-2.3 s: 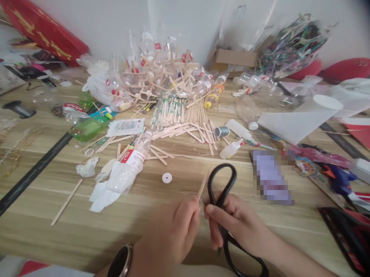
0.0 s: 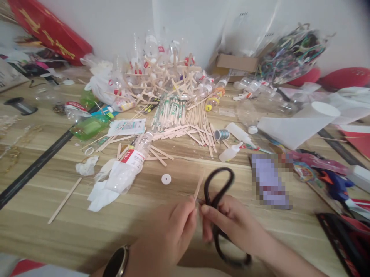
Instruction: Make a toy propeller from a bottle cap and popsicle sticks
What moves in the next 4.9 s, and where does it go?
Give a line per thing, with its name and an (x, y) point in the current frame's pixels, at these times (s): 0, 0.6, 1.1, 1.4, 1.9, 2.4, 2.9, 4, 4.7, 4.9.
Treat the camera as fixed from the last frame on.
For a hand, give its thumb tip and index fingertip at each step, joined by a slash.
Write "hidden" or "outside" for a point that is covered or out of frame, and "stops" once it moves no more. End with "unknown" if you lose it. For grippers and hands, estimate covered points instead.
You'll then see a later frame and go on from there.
black-handled scissors: (216, 215) (216, 210) (221, 218) (215, 206) (218, 219) (213, 205) (211, 202) (217, 210) (215, 207) (214, 204)
wooden popsicle stick: (195, 199) (196, 198) (196, 197) (195, 196) (196, 196) (192, 195) (192, 192) (200, 194) (196, 197) (195, 197)
left hand: (190, 210)/(195, 213) (192, 211)/(197, 213) (193, 210)/(197, 209) (192, 208)/(196, 199) (192, 208)/(197, 195) (191, 204)/(192, 207) (191, 202)/(193, 204) (186, 193)/(195, 184) (194, 202)/(203, 202) (193, 201)/(202, 203)
right hand: (202, 204)/(201, 224) (203, 205)/(202, 223) (208, 205)/(202, 211) (202, 202)/(200, 216) (198, 202)/(202, 225) (200, 202)/(199, 217) (201, 199)/(199, 214) (202, 199)/(203, 217) (201, 204)/(203, 226) (202, 203)/(203, 221)

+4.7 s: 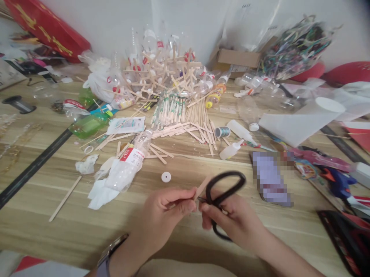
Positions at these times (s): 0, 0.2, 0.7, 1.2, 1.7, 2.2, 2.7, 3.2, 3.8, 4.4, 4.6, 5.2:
black-handled scissors: (215, 205) (214, 202) (218, 214) (214, 210) (221, 196) (215, 219) (210, 218) (221, 206) (218, 201) (222, 222) (227, 222) (214, 221)
wooden popsicle stick: (196, 195) (195, 195) (198, 191) (194, 188) (184, 184) (191, 191) (190, 193) (194, 195) (194, 194) (188, 186) (189, 188) (193, 193)
left hand: (194, 200)/(203, 200) (193, 199)/(202, 201) (194, 196)/(202, 196) (191, 194)/(199, 190) (187, 180)/(185, 187) (197, 193)/(198, 192) (191, 200)/(197, 207) (191, 207)/(193, 195) (189, 205)/(192, 194) (190, 190)/(195, 182) (192, 187)/(194, 193) (194, 197)/(192, 211)
right hand: (201, 203)/(203, 224) (202, 201)/(203, 219) (199, 197)/(200, 218) (199, 196)/(201, 217) (206, 193)/(208, 213) (216, 201)/(202, 196) (216, 205)/(202, 196) (211, 202)/(203, 213) (206, 198)/(203, 210) (218, 200)/(204, 196) (223, 201)/(209, 198) (222, 202)/(207, 193)

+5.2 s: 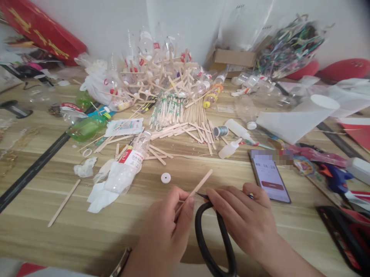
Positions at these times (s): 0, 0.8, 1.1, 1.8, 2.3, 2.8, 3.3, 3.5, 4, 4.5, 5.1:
black-handled scissors: (214, 220) (220, 200) (214, 199) (215, 202) (216, 204) (218, 210) (219, 216) (244, 218) (221, 225) (211, 221) (216, 225)
left hand: (194, 197)/(192, 211) (193, 206)/(196, 191) (194, 204)/(196, 196) (189, 198)/(194, 205) (190, 203)/(194, 208) (186, 200)/(196, 207) (195, 195)/(190, 193) (191, 190)/(187, 195) (185, 192)/(190, 204) (189, 194)/(189, 206) (192, 205)/(194, 212)
right hand: (221, 201)/(206, 193) (206, 197)/(206, 216) (203, 196)/(204, 214) (204, 201)/(208, 220) (204, 203)/(209, 225) (199, 201)/(209, 225) (221, 199)/(209, 192) (231, 194)/(218, 188) (216, 204)/(204, 202) (218, 206)/(201, 196) (219, 206)/(203, 199)

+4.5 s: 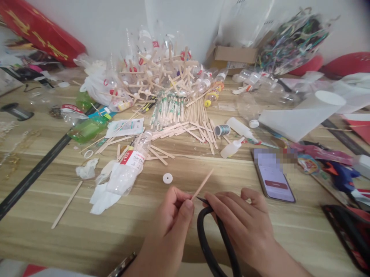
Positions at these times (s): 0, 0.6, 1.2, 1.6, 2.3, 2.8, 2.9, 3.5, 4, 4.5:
black-handled scissors: (215, 223) (220, 227) (238, 219) (224, 225) (227, 229) (218, 226) (218, 228) (219, 226) (217, 228) (234, 216)
wooden popsicle stick: (194, 197) (198, 200) (202, 206) (202, 208) (193, 199) stops
left hand: (192, 195)/(192, 207) (196, 207)/(197, 214) (193, 215)/(201, 223) (202, 208)/(203, 208) (198, 200)/(194, 216) (195, 206)/(197, 220) (193, 210)/(197, 214) (192, 201)/(197, 202) (201, 202)/(194, 215) (201, 202)/(192, 214)
right hand: (221, 208)/(205, 198) (223, 207)/(206, 201) (214, 210)/(209, 221) (229, 209)/(209, 199) (222, 206)/(208, 200) (223, 210)/(206, 201) (221, 208)/(205, 201) (228, 211)/(208, 201) (222, 209)/(205, 200) (228, 197)/(214, 192)

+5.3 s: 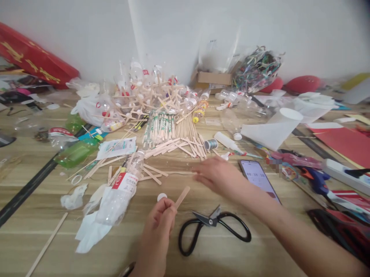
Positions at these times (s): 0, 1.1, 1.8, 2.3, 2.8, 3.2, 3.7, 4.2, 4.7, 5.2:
wooden popsicle stick: (176, 206) (177, 207) (174, 204) (176, 204) (182, 207) (182, 207) (188, 211) (194, 214) (185, 210) (179, 212)
long thin bamboo skewer: hidden hidden (219, 26) (229, 117) (243, 247) (228, 232) (231, 236) (238, 242) (236, 250) (266, 246)
left hand: (175, 205)/(172, 219) (180, 207)/(173, 218) (178, 204)/(170, 217) (176, 208)/(172, 216) (184, 207)/(183, 210) (183, 208)/(184, 212) (184, 221)/(190, 220) (184, 225)/(192, 228) (177, 219)/(183, 215) (182, 219)/(178, 226)
right hand: (194, 176)/(195, 175) (180, 140)/(177, 135) (187, 70)/(173, 69) unknown

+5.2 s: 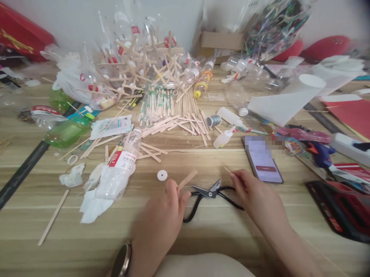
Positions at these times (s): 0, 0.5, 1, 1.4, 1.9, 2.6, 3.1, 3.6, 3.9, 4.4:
black-handled scissors: (212, 195) (211, 197) (226, 191) (207, 195) (203, 205) (213, 209) (219, 215) (218, 197) (219, 201) (215, 194)
wooden popsicle stick: (180, 187) (185, 191) (179, 194) (179, 194) (182, 191) (187, 195) (193, 195) stops
left hand: (182, 193)/(179, 199) (179, 206)/(183, 204) (182, 189)/(175, 213) (187, 197)/(177, 213) (189, 195)/(178, 216) (186, 193)/(187, 220) (191, 196)/(190, 224) (194, 197)/(190, 226) (192, 194)/(190, 222) (191, 194)/(189, 223)
right hand: (232, 174)/(232, 180) (213, 196)/(210, 188) (216, 196)/(210, 196) (198, 196)/(199, 199) (199, 195)/(197, 204) (207, 192)/(202, 201) (210, 197)/(203, 204) (206, 199)/(203, 208) (204, 197)/(202, 205) (200, 197)/(202, 206)

